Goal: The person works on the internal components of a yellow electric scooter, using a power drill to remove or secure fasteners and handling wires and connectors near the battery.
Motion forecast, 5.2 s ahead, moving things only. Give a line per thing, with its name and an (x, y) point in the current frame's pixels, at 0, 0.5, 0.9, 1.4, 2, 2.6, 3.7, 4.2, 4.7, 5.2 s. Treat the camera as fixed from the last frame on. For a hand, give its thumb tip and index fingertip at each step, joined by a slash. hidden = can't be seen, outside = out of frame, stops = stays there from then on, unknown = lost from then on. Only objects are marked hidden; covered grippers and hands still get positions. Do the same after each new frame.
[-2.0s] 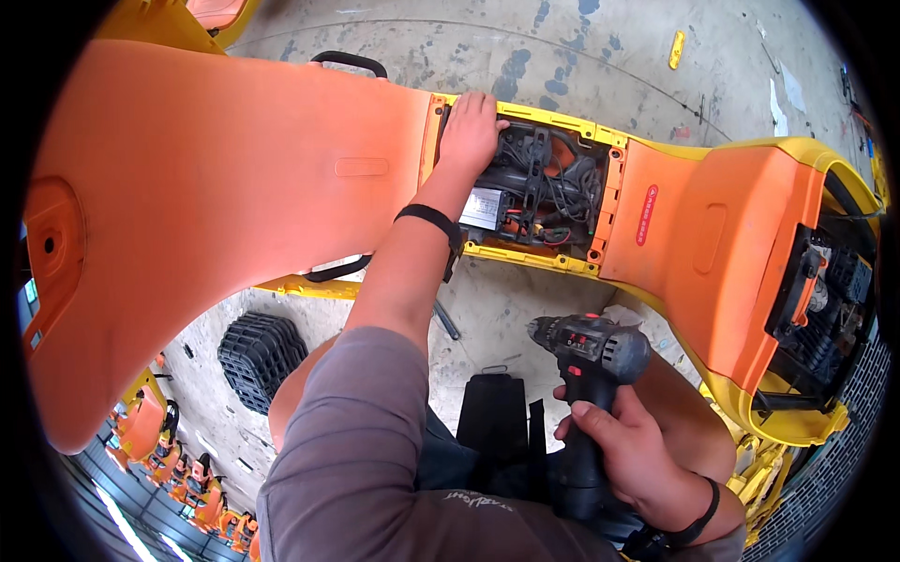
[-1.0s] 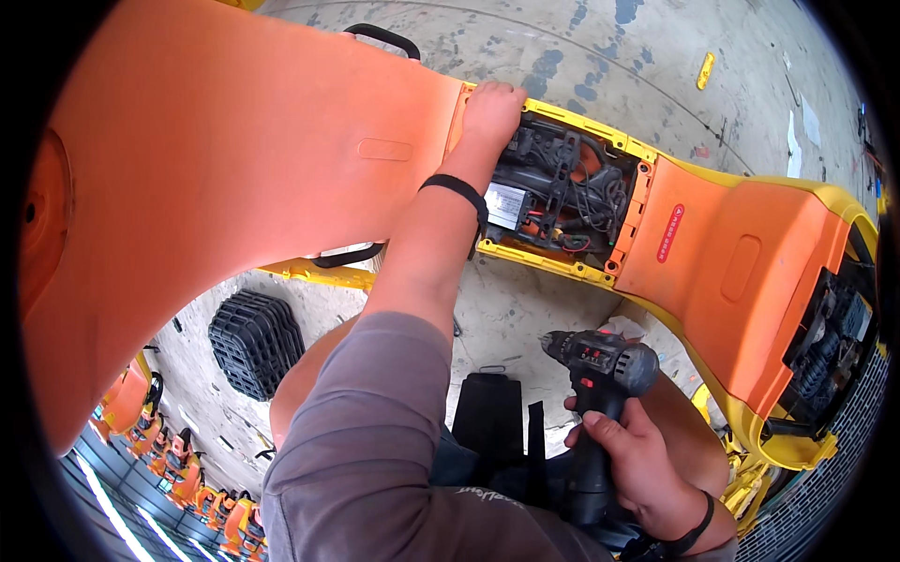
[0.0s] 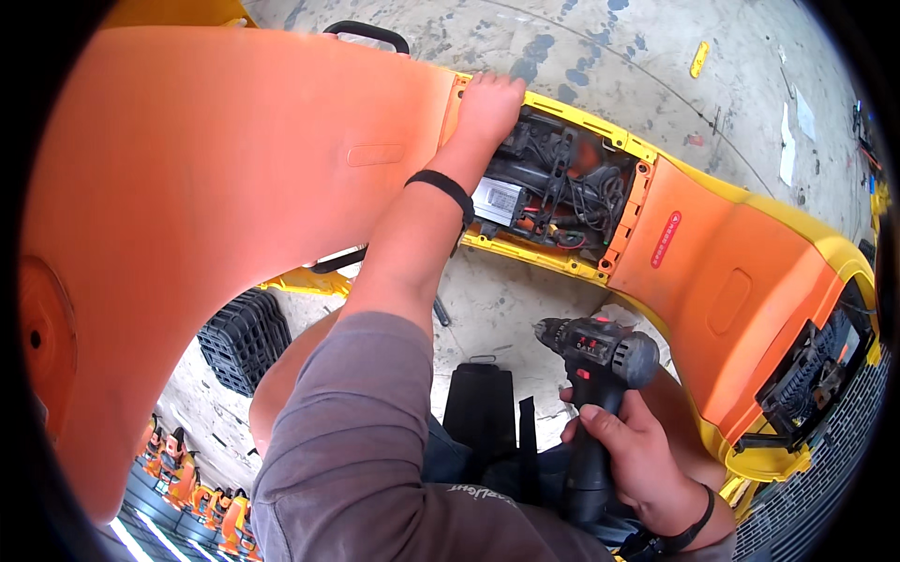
black cordless drill: (596, 385) (637, 338) (638, 330) (631, 326) (615, 313) (622, 290) (607, 338) (635, 341) (620, 364) (632, 370)
left hand: (511, 93)/(512, 92) (507, 98)/(519, 88) (504, 98)/(517, 90) (499, 91)/(512, 67) unknown
right hand: (588, 409)/(587, 372) (625, 361)/(625, 331) (627, 352)/(628, 317) (617, 350)/(615, 320) (600, 324)/(592, 289) (610, 293)/(595, 263) (592, 348)/(587, 321) (625, 351)/(620, 318) (615, 368)/(611, 341) (631, 374)/(625, 340)

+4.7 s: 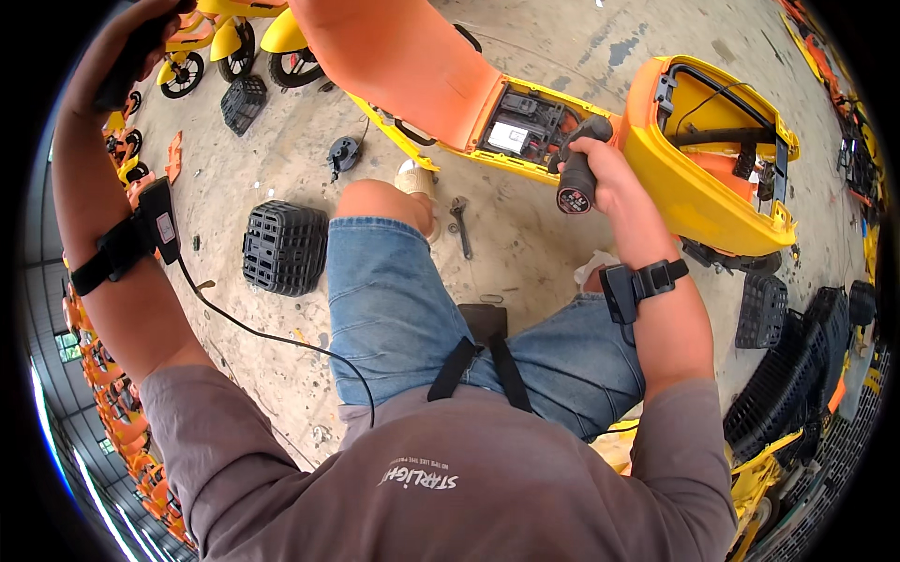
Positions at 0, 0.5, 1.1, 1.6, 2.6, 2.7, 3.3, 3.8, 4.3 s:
black cordless drill: (581, 159) (587, 156) (583, 157) (582, 158) (603, 173) (602, 177) (587, 190) stops
left hand: outside/(175, 21) outside/(179, 12) outside/(186, 2) outside/(189, 3) (463, 171)/(465, 174) (464, 172)/(463, 176) (468, 142)/(469, 155) (485, 145)/(476, 143) (485, 157)/(489, 162)
right hand: (573, 143)/(572, 148) (579, 135)/(578, 140) (574, 138)/(574, 144) (574, 139)/(574, 145) (596, 168)/(589, 172) (595, 178)/(589, 179) (583, 195)/(580, 192) stops

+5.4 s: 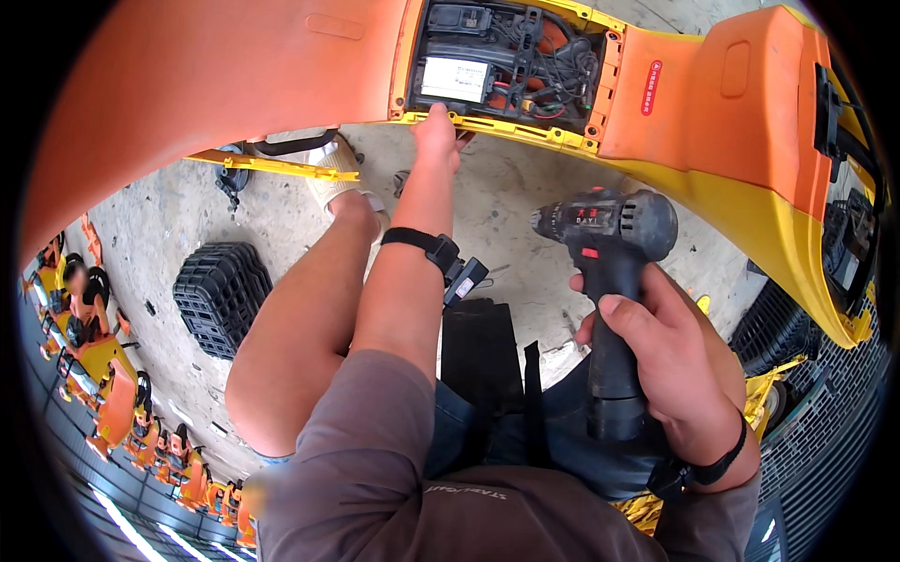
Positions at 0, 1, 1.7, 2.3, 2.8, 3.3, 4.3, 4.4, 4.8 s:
black cordless drill: (612, 273) (606, 274) (626, 254) (603, 267) (550, 305) (583, 266) (548, 273) (546, 284) (559, 321)
small dark screw: hidden hidden hidden hidden hidden (283, 198) (275, 190) (268, 198) (240, 212)
left hand: (439, 106)/(444, 106) (440, 98)/(436, 115) (475, 139)/(473, 151) (164, 342)/(158, 326) (279, 259)/(276, 250) (288, 199)/(281, 194) (267, 191)/(276, 190) (259, 199)/(270, 201) (229, 208)/(247, 222)
right hand: (605, 297)/(596, 267) (598, 300)/(587, 270) (611, 276)/(598, 246) (590, 278)/(578, 255) (538, 323)/(540, 290) (575, 281)/(575, 252) (535, 304)/(540, 257) (531, 316)/(539, 267) (545, 350)/(557, 293)

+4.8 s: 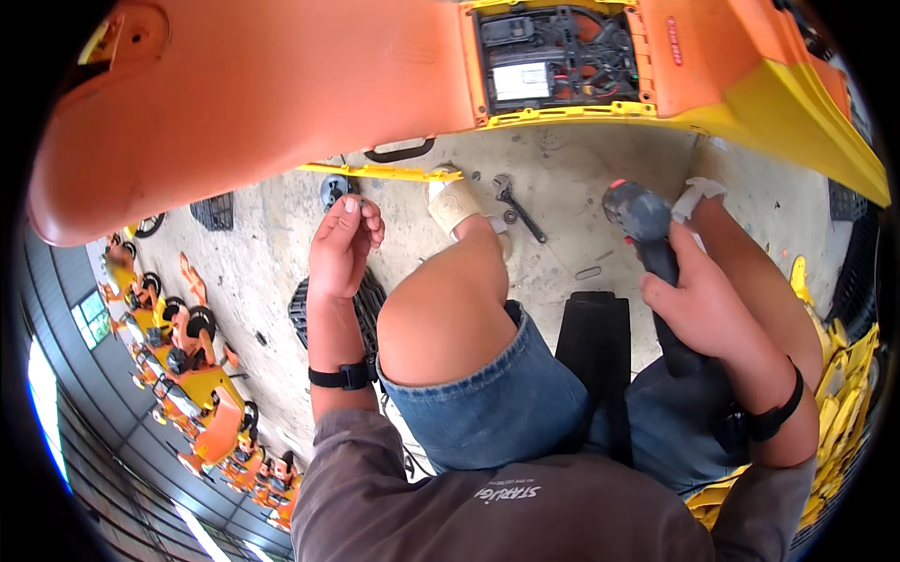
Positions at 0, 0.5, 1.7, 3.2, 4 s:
black cordless drill: (654, 253) (705, 241) (646, 190) (754, 283) (602, 206)
left hand: (349, 201)/(367, 212) (515, 208)/(499, 196) (661, 185)/(654, 172) (749, 318)/(747, 256) (619, 224)/(590, 213)
right hand: (646, 279)/(647, 231) (698, 256)/(698, 229) (799, 344)/(803, 328) (649, 370)/(645, 368) (742, 278)/(740, 273)

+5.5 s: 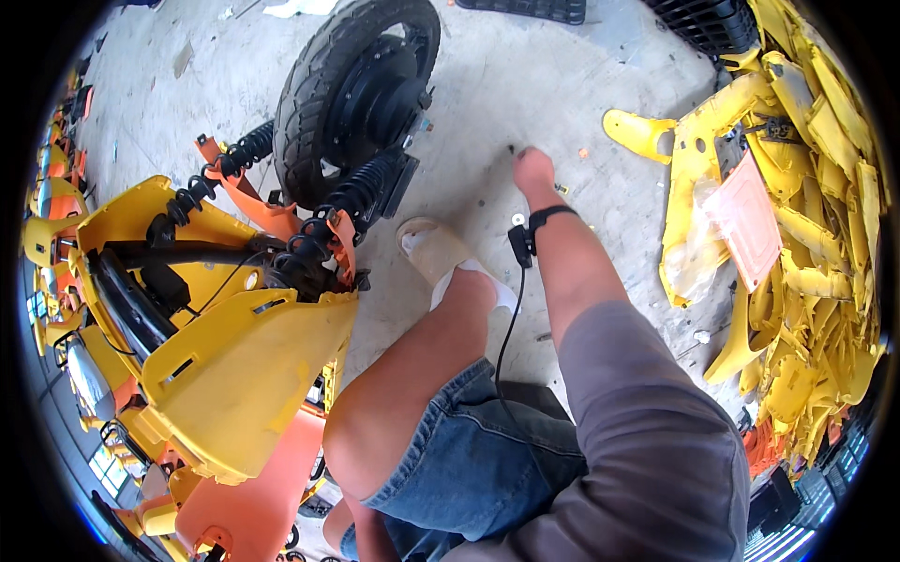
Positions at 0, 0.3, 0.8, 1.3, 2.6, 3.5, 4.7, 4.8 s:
black cordless drill: hidden (335, 460) (343, 462) (320, 496) (352, 480) (292, 526) (315, 516) (316, 516)
small dark screw: (512, 149) (530, 234) (529, 206) hidden hidden hidden hidden hidden
right hand: (517, 157)/(520, 159) (535, 229)/(531, 232) (558, 229)/(534, 218) (305, 508)/(308, 498) (375, 504)/(350, 474) (332, 543)/(296, 522) (354, 538)/(316, 509) (355, 537)/(316, 508)

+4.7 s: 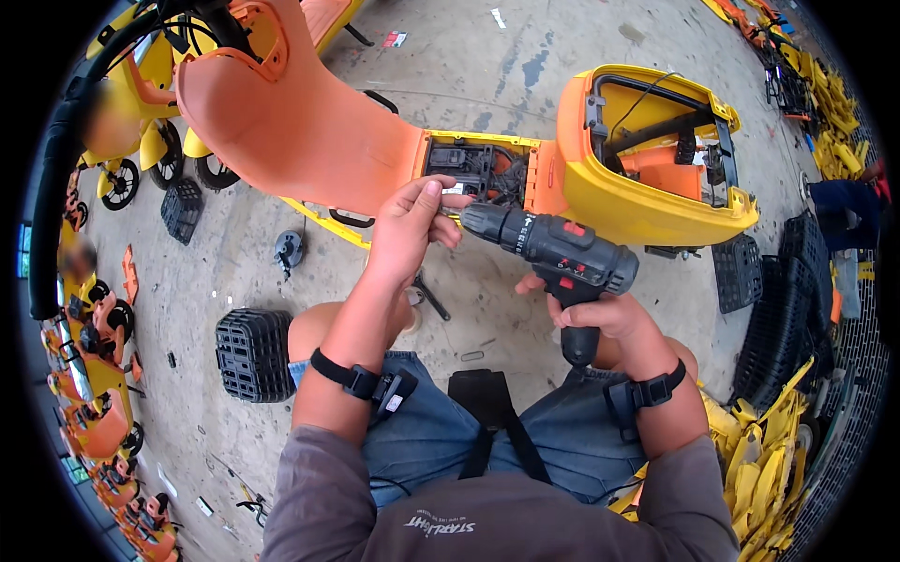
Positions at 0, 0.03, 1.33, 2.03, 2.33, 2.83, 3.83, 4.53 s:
black cordless drill: (562, 264) (564, 266) (555, 271) (556, 262) (566, 254) (556, 233) (454, 223) (450, 215)
small dark screw: (443, 209) (445, 211) (449, 218) (452, 202) (459, 183) hidden hidden hidden
left hand: (432, 181)/(452, 184) (435, 181)/(454, 185) (446, 186)/(461, 196) (437, 188)/(455, 182) (433, 172)/(464, 171) (382, 185)/(373, 161) (267, 188)/(268, 177) (277, 178)/(280, 164)
right hand: (569, 319)/(536, 259) (568, 319)/(537, 259) (555, 307)/(531, 259) (557, 309)/(530, 255) (565, 305)/(539, 248) (562, 287)/(533, 230) (440, 231)/(440, 231) (445, 231)/(443, 231)

